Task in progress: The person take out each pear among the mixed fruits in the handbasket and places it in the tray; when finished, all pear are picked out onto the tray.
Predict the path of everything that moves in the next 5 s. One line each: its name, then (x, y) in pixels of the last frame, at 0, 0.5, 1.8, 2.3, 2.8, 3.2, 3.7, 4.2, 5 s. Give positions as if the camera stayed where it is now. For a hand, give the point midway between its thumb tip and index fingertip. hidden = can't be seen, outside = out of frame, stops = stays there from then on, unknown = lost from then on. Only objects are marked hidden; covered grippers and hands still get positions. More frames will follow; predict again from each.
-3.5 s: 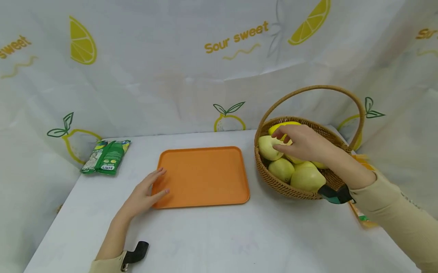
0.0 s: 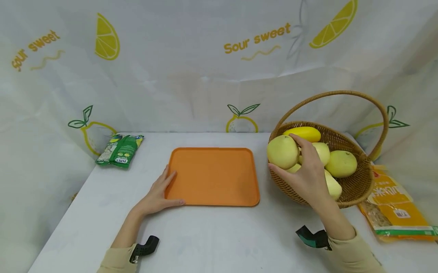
small yellow-green pear: (283, 152) (258, 154) (222, 163) (209, 162) (200, 157) (193, 154) (186, 151) stops
right hand: (287, 152) (262, 153) (225, 163) (212, 162) (203, 157) (196, 154) (189, 151) (187, 150) (191, 151)

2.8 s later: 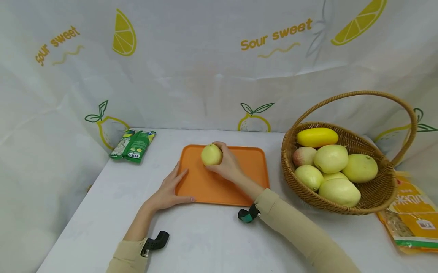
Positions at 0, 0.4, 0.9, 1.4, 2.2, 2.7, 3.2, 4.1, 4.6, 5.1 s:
small yellow-green pear: (211, 155) (205, 152) (197, 149) stops
right hand: (214, 155) (208, 152) (200, 149) (199, 148) (202, 149) (204, 148) (213, 158) (229, 177) (244, 191) (266, 200)

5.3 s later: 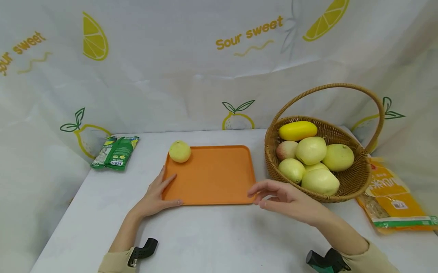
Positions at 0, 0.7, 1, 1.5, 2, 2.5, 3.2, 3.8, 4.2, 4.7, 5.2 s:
yellow-green pear with long stem: (311, 150) (311, 150) (311, 150) (311, 150) (308, 151) (307, 152) (308, 152) (305, 154) (295, 157) (280, 159) (258, 162)
right hand: (261, 198) (317, 157) (325, 149) (325, 144) (307, 144) (311, 150) (311, 152) (308, 154) (302, 155) (285, 158) (260, 161)

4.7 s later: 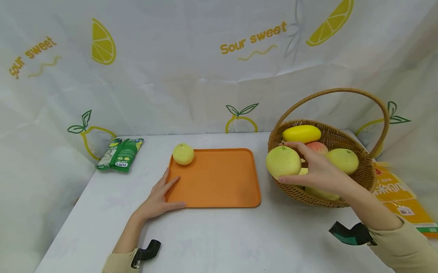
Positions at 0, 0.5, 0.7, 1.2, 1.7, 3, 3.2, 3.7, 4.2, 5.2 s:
yellow-green pear with long stem: (283, 162) (262, 165) (250, 167) (233, 166) (222, 162) (211, 153) stops
right hand: (288, 161) (264, 164) (253, 167) (235, 166) (224, 161) (215, 153) (215, 153) (219, 154) (218, 153) (233, 167)

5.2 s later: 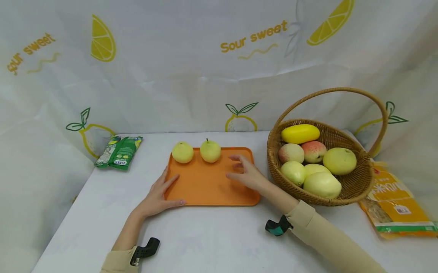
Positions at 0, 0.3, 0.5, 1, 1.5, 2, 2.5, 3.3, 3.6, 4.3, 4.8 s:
large yellow-green pear: (322, 185) (322, 185) (322, 185) (322, 185) (322, 185) (322, 185) (321, 185) (321, 181) (318, 176) (302, 163) (290, 158)
right hand: (233, 165) (237, 171) (241, 175) (258, 182) (296, 173) (317, 180) (323, 186) (324, 181) (321, 174) (308, 160) (300, 154)

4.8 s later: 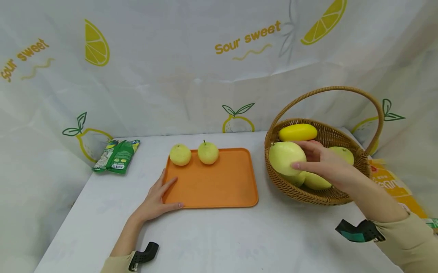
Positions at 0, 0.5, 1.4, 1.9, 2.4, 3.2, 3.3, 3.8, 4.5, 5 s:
large yellow-green pear: (287, 159) (269, 162) (238, 171) (231, 172) (233, 165) (232, 158) (232, 157) (233, 154) stops
right hand: (298, 154) (276, 160) (245, 168) (236, 170) (237, 163) (237, 156) (238, 155) (239, 152) stops

